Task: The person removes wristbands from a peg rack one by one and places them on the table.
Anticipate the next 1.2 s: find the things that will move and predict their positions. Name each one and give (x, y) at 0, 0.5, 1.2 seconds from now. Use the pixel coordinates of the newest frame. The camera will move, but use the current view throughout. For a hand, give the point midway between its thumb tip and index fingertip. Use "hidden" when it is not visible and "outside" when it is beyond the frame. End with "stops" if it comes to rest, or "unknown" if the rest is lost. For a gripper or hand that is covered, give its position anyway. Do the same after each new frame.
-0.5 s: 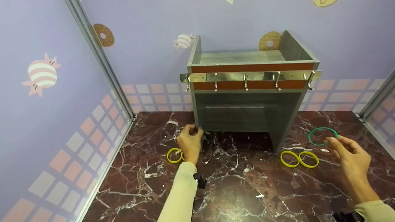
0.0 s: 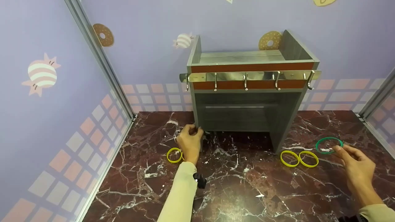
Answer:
green wristband: (329, 146) (330, 154) (329, 159)
right hand: (334, 143) (333, 151) (332, 158)

